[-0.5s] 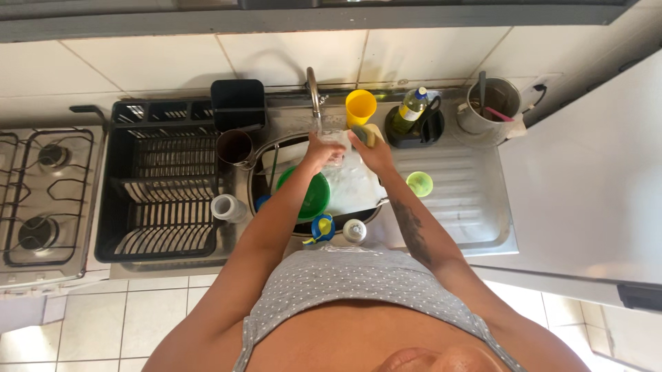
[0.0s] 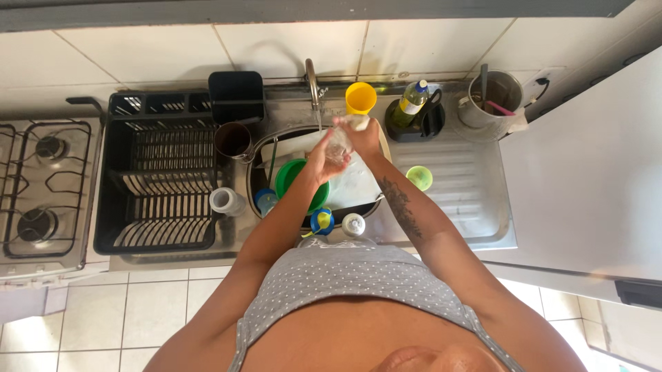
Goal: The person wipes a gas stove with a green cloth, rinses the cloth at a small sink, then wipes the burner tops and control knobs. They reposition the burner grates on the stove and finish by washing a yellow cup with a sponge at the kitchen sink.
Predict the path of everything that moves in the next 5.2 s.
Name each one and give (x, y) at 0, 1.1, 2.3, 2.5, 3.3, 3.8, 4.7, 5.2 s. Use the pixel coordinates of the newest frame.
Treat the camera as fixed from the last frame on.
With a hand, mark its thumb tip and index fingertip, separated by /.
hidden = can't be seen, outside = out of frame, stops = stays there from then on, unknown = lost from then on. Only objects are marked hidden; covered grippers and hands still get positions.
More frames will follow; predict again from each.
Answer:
clear drinking glass: (337, 146) (339, 145) (350, 160) (360, 164) (426, 140) (447, 150) stops
light green plastic cup: (418, 178) (418, 178) (418, 178) (418, 178) (418, 178) (462, 191) (336, 154) (324, 122)
green and yellow sponge: (356, 123) (343, 151) (360, 140) (367, 151) (434, 194) (485, 199) (365, 147) (334, 112)
left hand: (329, 130)/(345, 144) (340, 126)/(340, 126) (360, 173)/(355, 157) (360, 171)/(366, 178) (427, 159)/(430, 133) (447, 166)/(450, 142) (344, 141)/(347, 141) (344, 130)/(315, 122)
right hand: (341, 121)/(355, 125) (342, 161)/(337, 147) (351, 129)/(360, 138) (380, 132)/(381, 137) (424, 199)/(429, 185) (473, 197)/(479, 195) (355, 129)/(352, 143) (320, 120)/(330, 110)

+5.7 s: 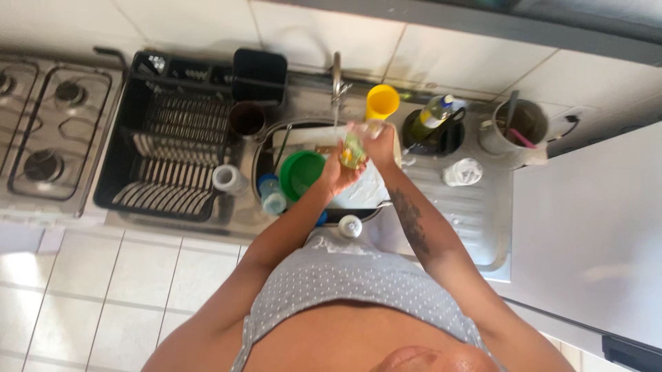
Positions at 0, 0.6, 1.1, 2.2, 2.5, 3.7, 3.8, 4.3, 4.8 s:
light green plastic cup: (353, 151) (368, 148) (362, 150) (435, 199) (477, 209) (485, 208) stops
yellow plastic cup: (382, 102) (382, 102) (382, 102) (382, 102) (382, 102) (374, 98) (369, 103) (348, 130) (341, 158)
green and yellow sponge: (368, 130) hidden hidden (445, 185) (548, 208) (445, 172) (435, 168) (371, 137) hidden
left hand: (339, 143)/(361, 154) (368, 127)/(369, 130) (356, 132)/(357, 134) (444, 209)/(446, 199) (474, 225)/(481, 203) (381, 116)/(375, 116) (375, 114)/(368, 116) (337, 106)/(336, 123) (343, 110)/(337, 128)
right hand: (350, 128)/(354, 126) (367, 169)/(366, 160) (353, 176)/(352, 163) (455, 171)/(453, 167) (582, 208)/(558, 198) (471, 166)/(450, 158) (458, 166)/(440, 158) (355, 148)/(362, 123) (328, 162)/(343, 135)

